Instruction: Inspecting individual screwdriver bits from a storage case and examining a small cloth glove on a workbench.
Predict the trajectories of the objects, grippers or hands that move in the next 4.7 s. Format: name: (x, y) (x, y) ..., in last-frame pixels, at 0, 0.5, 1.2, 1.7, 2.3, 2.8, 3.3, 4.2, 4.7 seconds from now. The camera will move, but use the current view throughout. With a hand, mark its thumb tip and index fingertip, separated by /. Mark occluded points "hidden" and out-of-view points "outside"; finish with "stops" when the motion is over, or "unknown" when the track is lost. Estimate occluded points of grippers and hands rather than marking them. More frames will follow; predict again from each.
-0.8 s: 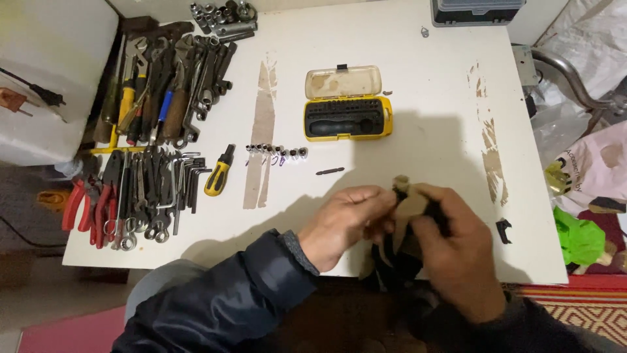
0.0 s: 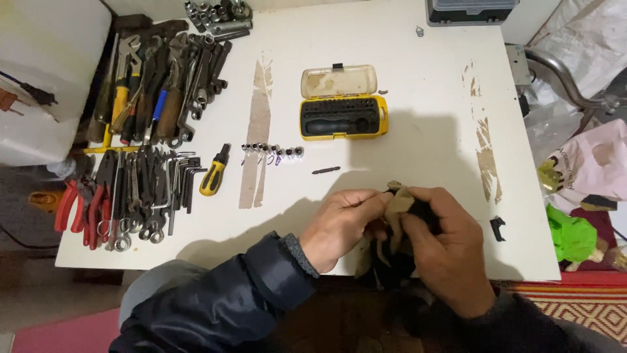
black and tan cloth glove: (397, 233) (395, 237) (404, 228) (401, 228) (403, 224) (406, 229) (404, 229) (421, 219) (404, 217)
left hand: (390, 196)/(393, 222) (387, 190)/(386, 211) (392, 194)/(388, 228) (389, 190)/(385, 226) (384, 209)/(406, 205) (392, 201)/(397, 200) (393, 209)/(393, 223) (393, 208)/(386, 212) (387, 211)/(387, 215)
right hand: (409, 217)/(402, 197) (406, 219)/(390, 212) (416, 202)/(406, 199) (417, 209)/(403, 206) (417, 204)/(399, 179) (421, 213)/(409, 195) (420, 212)/(405, 202) (436, 187)/(427, 185) (413, 194)/(401, 191)

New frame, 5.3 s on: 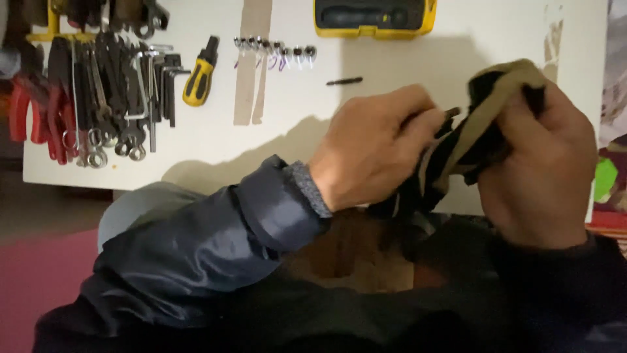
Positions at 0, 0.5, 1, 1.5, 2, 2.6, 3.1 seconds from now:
black and tan cloth glove: (470, 129) (431, 152) (441, 153) (449, 153) (448, 152) (449, 148) (455, 162)
left hand: (441, 113)/(424, 129) (428, 114)/(419, 139) (433, 131)/(424, 153) (429, 131)/(424, 140) (441, 111)/(428, 145) (437, 116)/(431, 146) (445, 133)/(433, 155)
right hand: (498, 85)/(489, 79) (446, 129)/(443, 106) (460, 134)/(460, 124) (460, 123)/(453, 124) (477, 124)/(473, 95) (463, 120)/(456, 120) (474, 112)/(442, 122)

